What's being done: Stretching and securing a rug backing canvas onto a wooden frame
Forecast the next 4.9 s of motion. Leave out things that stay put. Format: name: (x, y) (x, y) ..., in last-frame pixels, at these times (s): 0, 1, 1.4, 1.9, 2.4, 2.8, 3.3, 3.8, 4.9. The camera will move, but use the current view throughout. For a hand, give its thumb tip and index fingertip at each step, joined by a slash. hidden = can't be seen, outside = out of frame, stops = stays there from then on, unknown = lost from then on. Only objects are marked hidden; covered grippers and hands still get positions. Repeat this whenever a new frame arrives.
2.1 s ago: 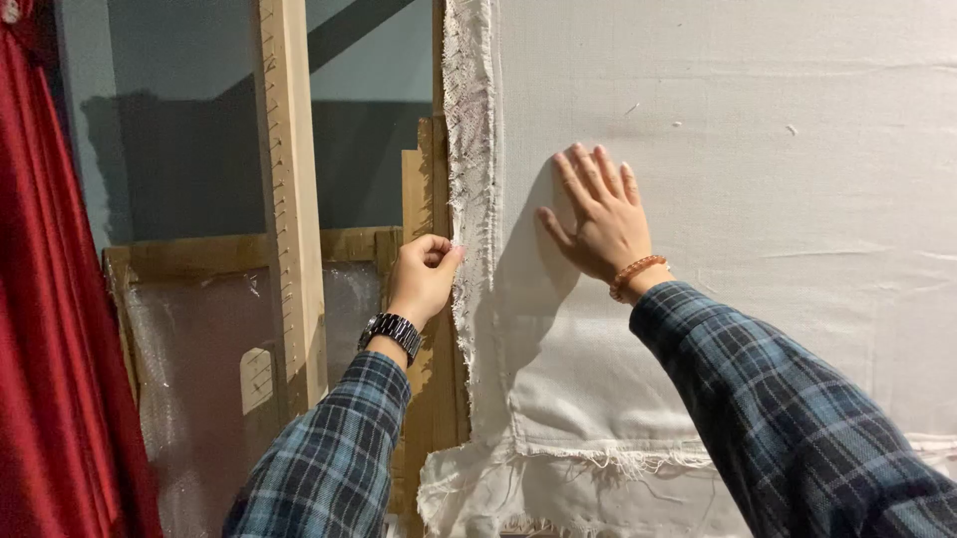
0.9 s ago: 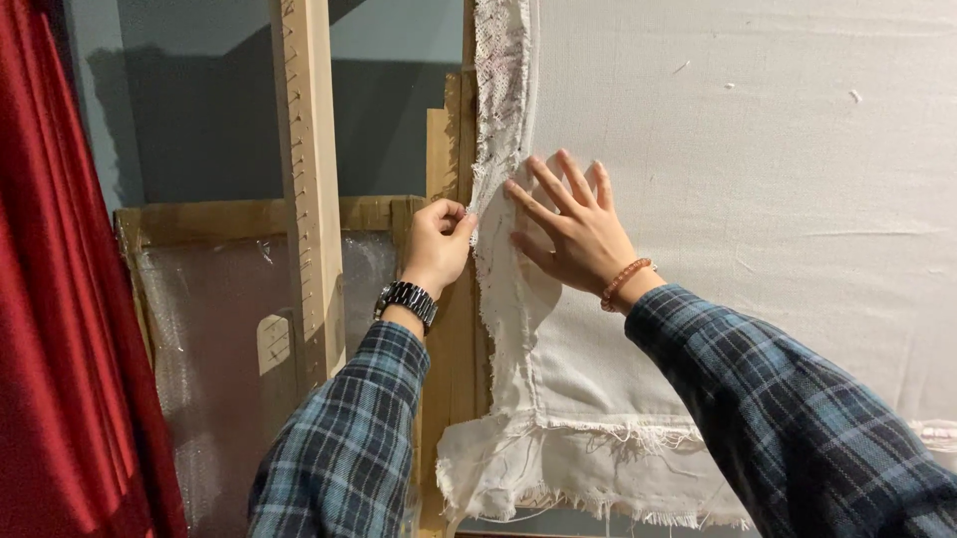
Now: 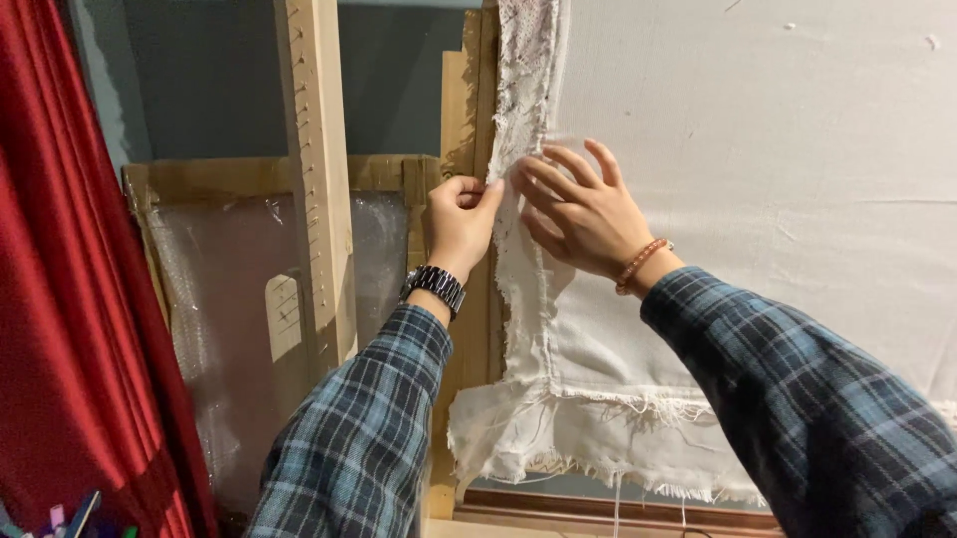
white frayed rug backing canvas: (725, 224) (717, 248) (711, 256) (699, 258) (691, 267) (690, 268) (684, 272) (675, 275) (665, 270)
left hand: (501, 186)/(491, 190) (494, 232)/(492, 228) (495, 224)/(484, 222) (493, 227)/(484, 224) (501, 223)/(490, 229) (499, 208)/(493, 222) (508, 213)/(497, 220) stops
right hand: (524, 210)/(517, 183) (511, 226)/(516, 215) (521, 243)/(515, 226) (523, 240)/(514, 219) (515, 244)/(512, 216) (515, 245)/(511, 212) (514, 216)/(516, 211) (508, 213)/(514, 214) (513, 207)/(522, 204)

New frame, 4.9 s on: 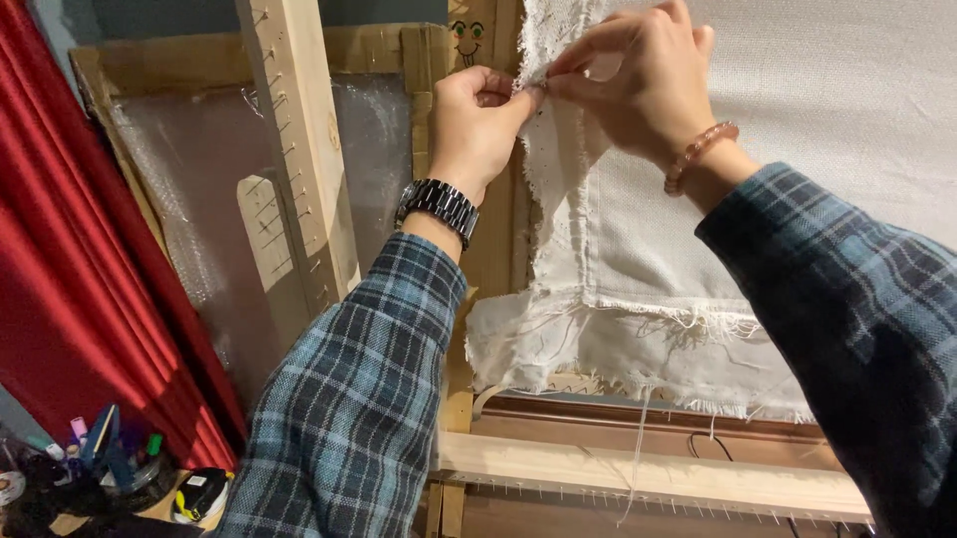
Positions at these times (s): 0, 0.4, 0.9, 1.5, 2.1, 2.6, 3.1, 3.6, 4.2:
white frayed rug backing canvas: (751, 161) (741, 172) (735, 169) (727, 168) (742, 180) (742, 192) (740, 191) (740, 200) (734, 206)
left hand: (538, 90)/(521, 99) (536, 89)/(517, 101) (534, 89)/(517, 101) (531, 88)/(517, 102) (539, 148)/(520, 182) (532, 149)/(523, 168) (528, 150)/(527, 190) (556, 192)/(549, 210) (522, 194)/(509, 217)
right hand: (545, 78)/(558, 73) (535, 81)/(545, 92) (542, 84)/(551, 88) (538, 84)/(545, 88) (548, 130)/(549, 126) (537, 146)/(545, 131) (548, 161)/(545, 157) (542, 162)/(543, 166) (541, 176)/(543, 176)

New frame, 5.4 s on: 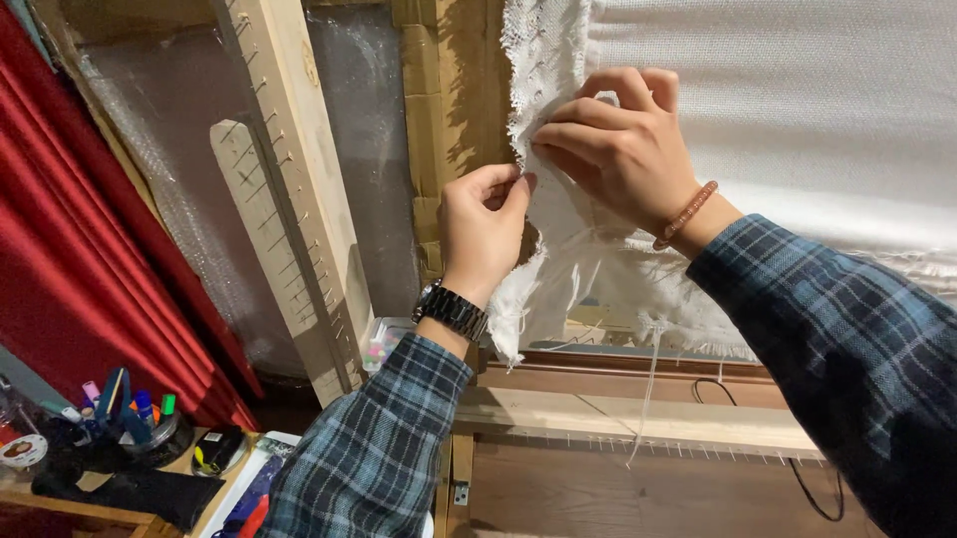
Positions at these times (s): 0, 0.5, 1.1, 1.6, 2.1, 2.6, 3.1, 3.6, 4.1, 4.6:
white frayed rug backing canvas: (740, 142) (739, 147) (743, 153) (738, 153) (735, 164) (731, 167) (729, 169) (728, 166) (724, 173) (723, 181)
left hand: (527, 177)/(530, 185) (526, 175)/(525, 184) (517, 170)/(516, 180) (545, 189)/(533, 204) (536, 225)/(533, 229) (524, 226)/(521, 228) (520, 226)/(516, 232) (522, 222)/(515, 231) (519, 228)/(517, 240) (535, 252)/(532, 268)
right hand: (535, 144)/(537, 134) (545, 163)/(543, 153) (542, 161)/(541, 150) (545, 177)/(544, 168) (538, 187)/(539, 182) (542, 196)/(537, 183) (536, 200)/(536, 182) (550, 206)/(538, 187) (544, 203)/(548, 193) (552, 245)/(549, 234)

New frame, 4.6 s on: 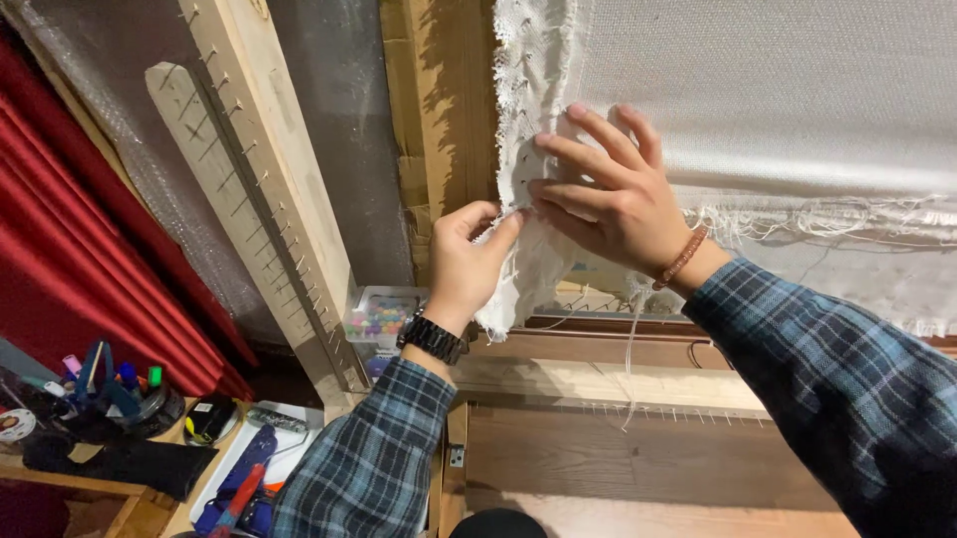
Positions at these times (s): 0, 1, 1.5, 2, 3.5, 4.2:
white frayed rug backing canvas: (730, 127) (726, 137) (724, 148) (720, 155) (693, 170) (701, 171)
left hand: (519, 213)/(516, 231) (512, 219)/(498, 233) (511, 216)/(498, 228) (517, 252)/(503, 249) (505, 249)/(478, 259) (530, 248)/(512, 271)
right hand: (537, 204)/(534, 192) (543, 219)/(527, 206) (533, 211)/(537, 205) (538, 270)/(529, 252) (508, 324)/(523, 259) (524, 309)/(540, 252)

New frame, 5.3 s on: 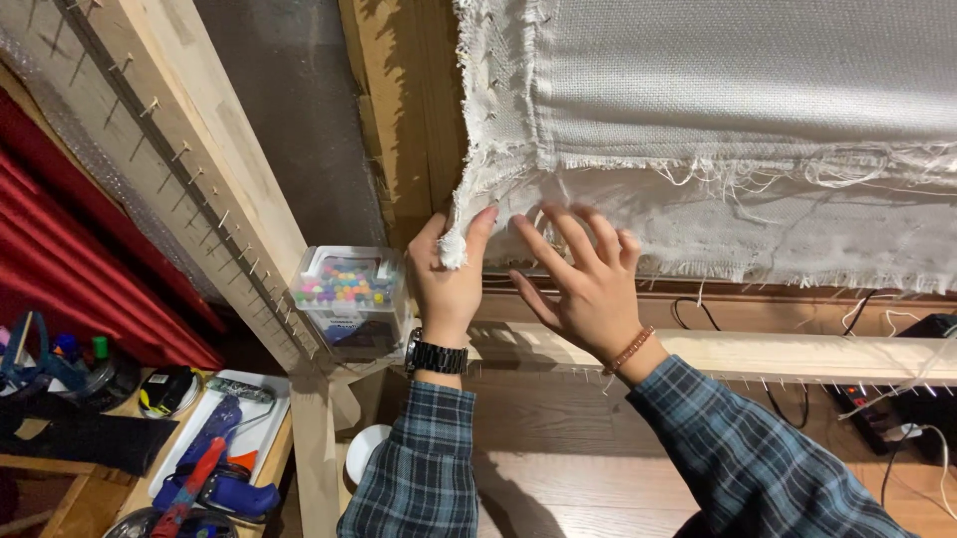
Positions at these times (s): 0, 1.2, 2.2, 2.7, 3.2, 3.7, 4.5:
white frayed rug backing canvas: (703, 114) (721, 129) (803, 130) (806, 127) (786, 125) (773, 128) (752, 140)
left hand: (504, 207)/(483, 230) (494, 257)/(444, 264) (493, 241)/(462, 249) (487, 251)/(465, 258) (512, 255)/(451, 244) (497, 254)/(492, 265) (530, 273)/(493, 252)
right hand: (517, 268)/(517, 222) (563, 311)/(554, 314) (633, 291)/(620, 298) (659, 283)/(644, 293) (642, 286)/(630, 295) (612, 291)/(599, 298) (563, 255)/(567, 262)

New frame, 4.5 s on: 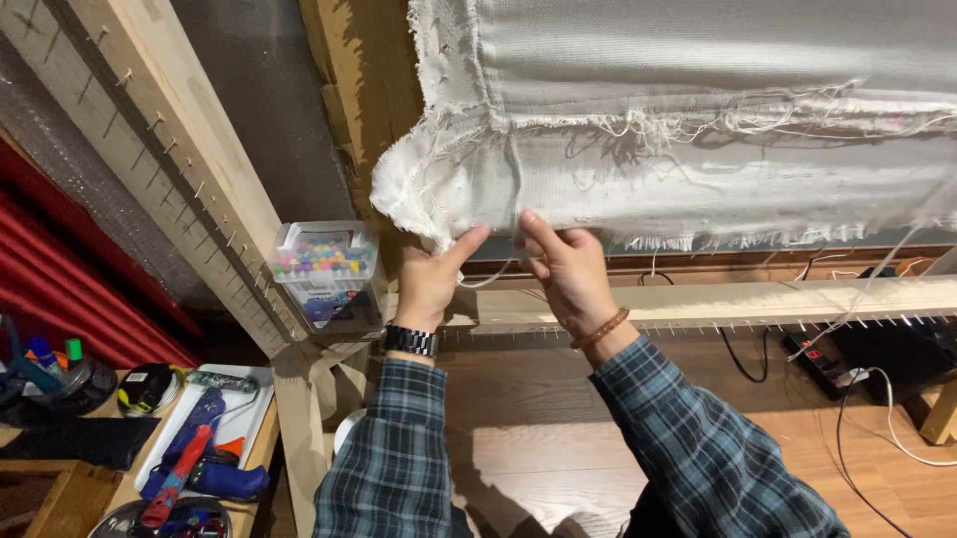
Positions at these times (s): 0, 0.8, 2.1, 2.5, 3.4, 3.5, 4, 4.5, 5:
white frayed rug backing canvas: (680, 102) (673, 114) (665, 108) (669, 105) (685, 102) (689, 100) (701, 95) (716, 90) (726, 80)
left hand: (496, 237)/(462, 223) (484, 224)/(465, 247) (478, 241)/(467, 245) (476, 236)/(466, 237) (466, 225)/(442, 235) (461, 230)/(436, 242) (468, 215)/(447, 237) (459, 222)/(437, 244) (462, 218)/(427, 239)
right hand: (525, 219)/(530, 229) (519, 216)/(537, 248) (501, 231)/(502, 257) (501, 234)/(502, 261) (498, 232)/(498, 260) (498, 232)/(499, 261) (498, 232)/(497, 261) (497, 234)/(497, 263) (504, 233)/(501, 255)

